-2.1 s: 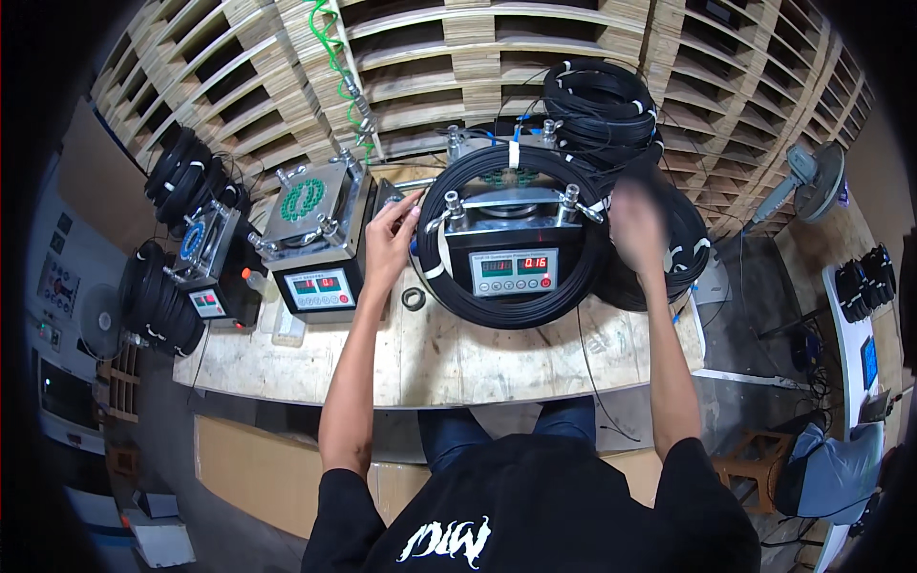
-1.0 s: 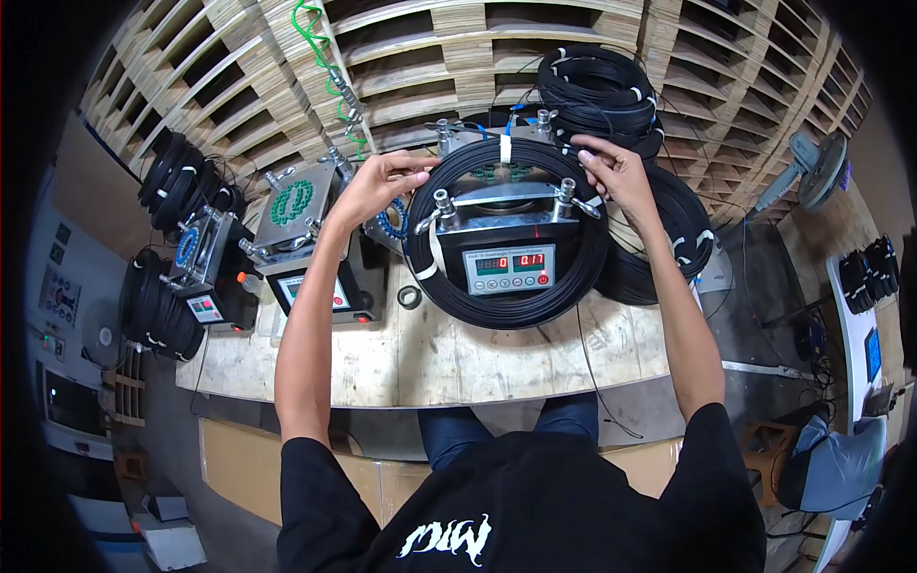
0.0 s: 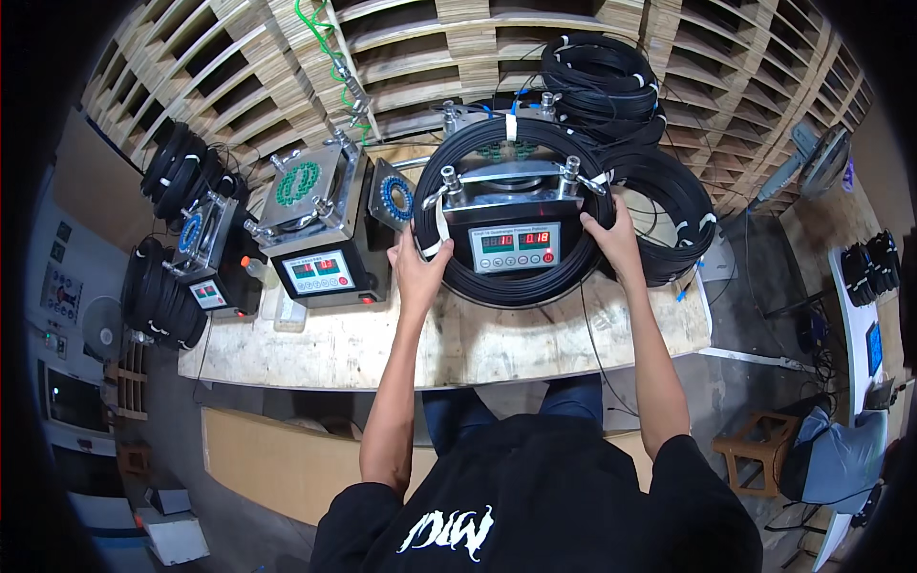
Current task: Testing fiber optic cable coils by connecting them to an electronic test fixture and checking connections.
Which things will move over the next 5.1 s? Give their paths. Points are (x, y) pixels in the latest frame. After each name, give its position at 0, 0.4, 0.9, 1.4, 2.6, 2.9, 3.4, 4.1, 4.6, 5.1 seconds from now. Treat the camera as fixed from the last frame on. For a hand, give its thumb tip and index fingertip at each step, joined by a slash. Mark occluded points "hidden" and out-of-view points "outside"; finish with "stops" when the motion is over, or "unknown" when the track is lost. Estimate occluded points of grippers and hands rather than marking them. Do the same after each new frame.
left hand: (449, 240)/(421, 220) (431, 281)/(428, 266) (412, 251)/(416, 236) (425, 132)/(427, 112) (458, 134)/(461, 105) (458, 135)/(466, 112) (458, 135)/(465, 110) (445, 256)/(438, 245) (420, 250)/(426, 242) (421, 160)/(437, 150)
right hand: (581, 215)/(597, 195) (604, 248)/(598, 236) (618, 191)/(612, 180) (594, 157)/(586, 149) (597, 158)/(588, 150) (591, 154)/(581, 143) (591, 154)/(582, 144) (582, 245)/(595, 237) (607, 228)/(598, 217) (602, 169)/(593, 160)

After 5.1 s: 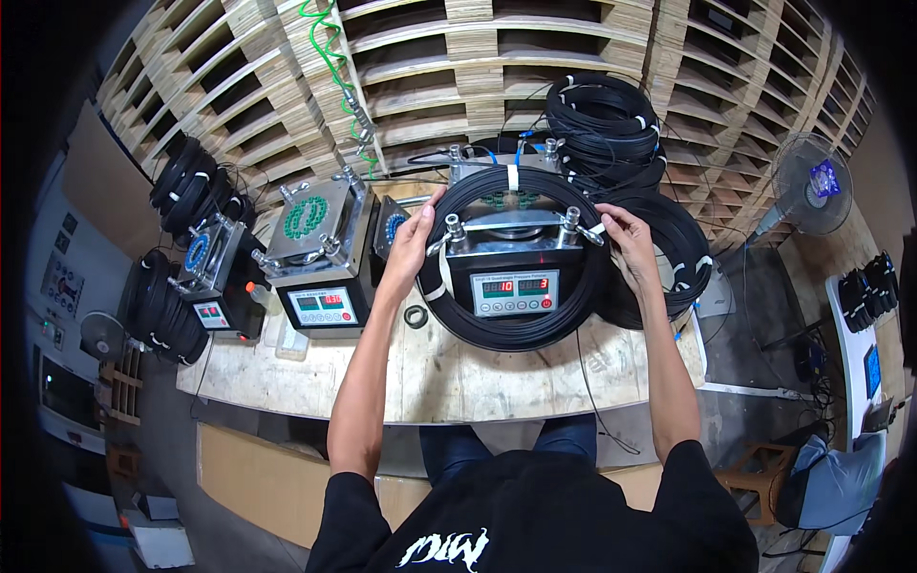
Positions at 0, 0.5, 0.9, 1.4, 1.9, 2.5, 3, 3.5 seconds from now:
left hand: (429, 204)/(445, 193) (415, 191)/(435, 190) (436, 143)/(441, 158) (428, 153)/(436, 157) (437, 244)/(426, 237) (415, 217)/(420, 219) (427, 165)/(421, 164) (405, 157)/(453, 174)
right hand: (603, 217)/(595, 207) (606, 204)/(594, 194) (567, 139)/(563, 151) (573, 138)/(565, 147) (590, 235)/(597, 233) (609, 210)/(601, 205) (574, 157)/(577, 145) (597, 155)/(591, 150)

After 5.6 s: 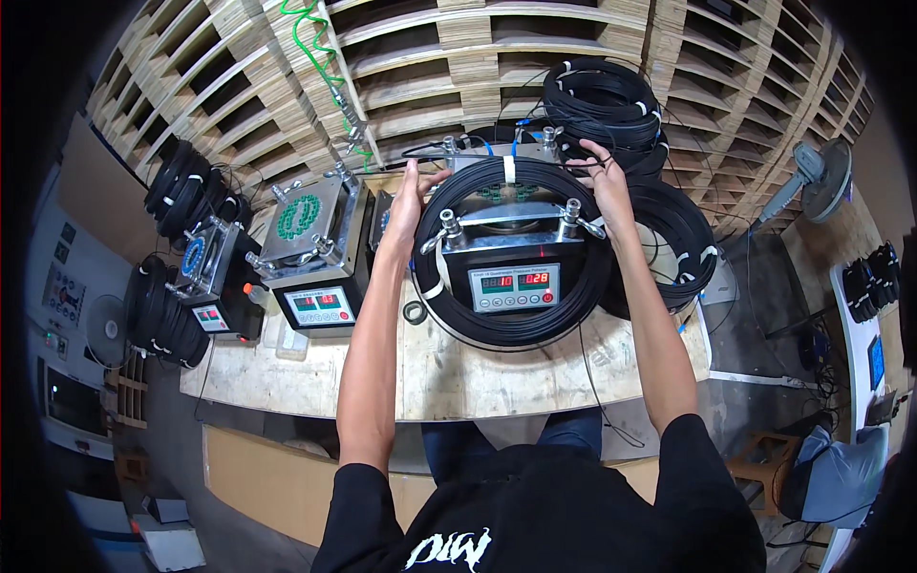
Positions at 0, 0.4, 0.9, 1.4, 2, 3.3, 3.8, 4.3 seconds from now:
left hand: (410, 160)/(424, 161) (396, 165)/(402, 161) (411, 166)/(430, 167) (422, 161)/(434, 161) (418, 163)/(420, 160) (432, 179)/(446, 178) stops
right hand: (590, 160)/(580, 142) (587, 148)/(574, 137) (585, 161)/(575, 144) (594, 164)/(586, 143) (584, 167)/(573, 144) (552, 121)/(562, 137) (564, 130)/(562, 126) (562, 132)/(563, 131)

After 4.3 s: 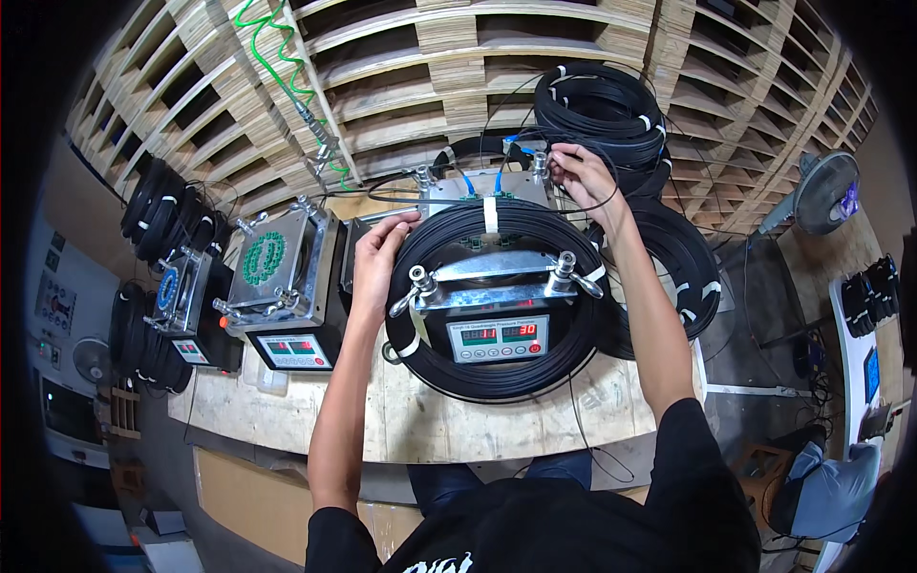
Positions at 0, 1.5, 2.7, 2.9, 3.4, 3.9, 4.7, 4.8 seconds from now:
left hand: (405, 224)/(420, 217) (413, 164)/(422, 161) (432, 161)/(432, 158) (440, 152)/(450, 154) (388, 234)/(389, 230) (412, 309)/(397, 295) (408, 300)/(390, 292) (406, 297)/(389, 287)
right hand: (556, 152)/(557, 150) (552, 173)/(550, 159) (549, 179)/(548, 160) (550, 181)/(549, 161) (585, 188)/(573, 173) (599, 278)/(598, 271) stops

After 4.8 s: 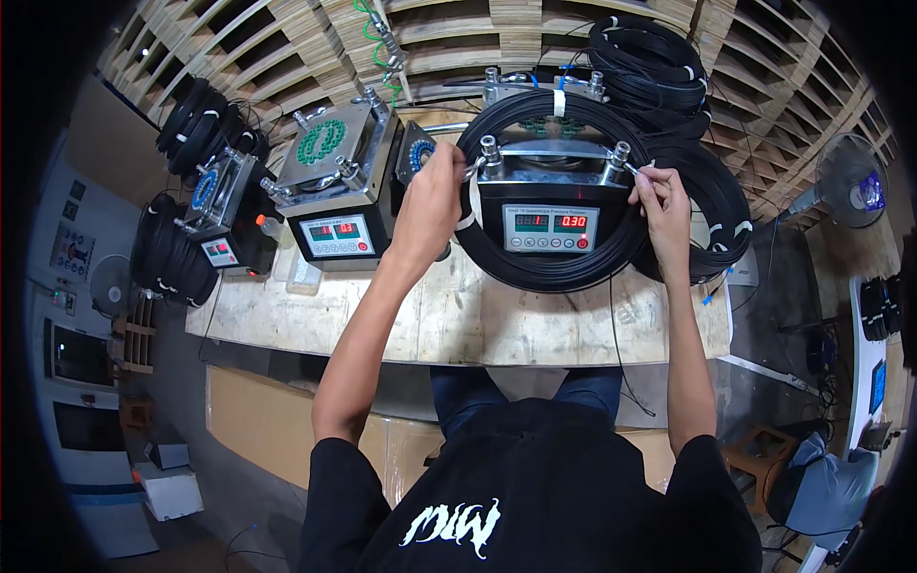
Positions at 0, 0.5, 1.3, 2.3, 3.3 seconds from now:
metal clamp lever: (470, 169) (485, 172) (511, 165) stops
metal clamp lever: (635, 172) (638, 172) (636, 173) (635, 177) (608, 175)
left hand: (471, 168)/(456, 157) (490, 174)/(486, 179) (527, 170)/(515, 167) (470, 146)/(461, 124) (473, 146)/(469, 122)
right hand: (641, 177)/(640, 175) (641, 177)/(640, 176) (642, 176)/(639, 176) (634, 180)/(647, 176) (592, 179)/(604, 181)

